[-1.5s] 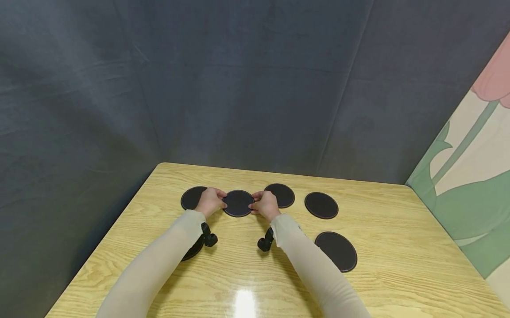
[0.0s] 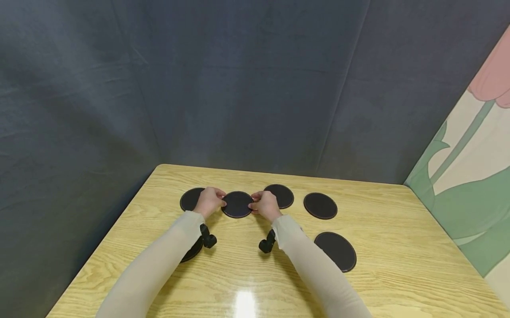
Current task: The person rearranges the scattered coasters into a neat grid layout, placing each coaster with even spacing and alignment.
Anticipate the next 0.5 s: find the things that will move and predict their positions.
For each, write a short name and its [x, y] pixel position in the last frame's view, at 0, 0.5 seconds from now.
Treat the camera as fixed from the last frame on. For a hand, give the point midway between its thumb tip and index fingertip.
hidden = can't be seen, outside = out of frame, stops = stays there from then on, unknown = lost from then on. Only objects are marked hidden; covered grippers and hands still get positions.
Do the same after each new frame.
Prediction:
left hand: [232, 199] [237, 185]
right hand: [255, 201] [261, 190]

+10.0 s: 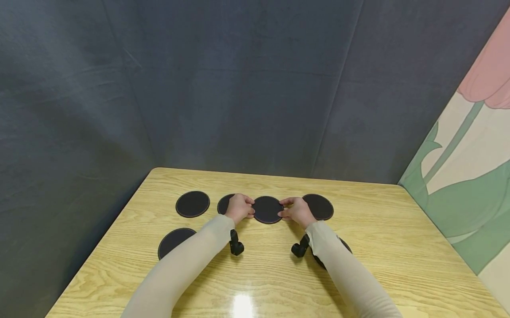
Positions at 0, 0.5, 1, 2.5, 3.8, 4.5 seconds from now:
left hand: [261, 208] [261, 208] [266, 203] [305, 200] [311, 205] [302, 200]
right hand: [284, 209] [285, 209] [290, 205] [336, 196] [331, 202] [328, 202]

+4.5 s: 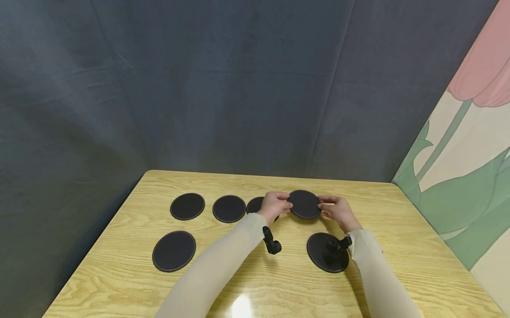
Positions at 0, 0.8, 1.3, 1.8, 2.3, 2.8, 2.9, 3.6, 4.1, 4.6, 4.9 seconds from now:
round black coaster: [304, 204] [298, 204] [298, 207] [299, 209] stops
left hand: [297, 200] [290, 201] [290, 204] [291, 207] stops
right hand: [323, 201] [318, 201] [318, 202] [319, 205] [318, 207] stops

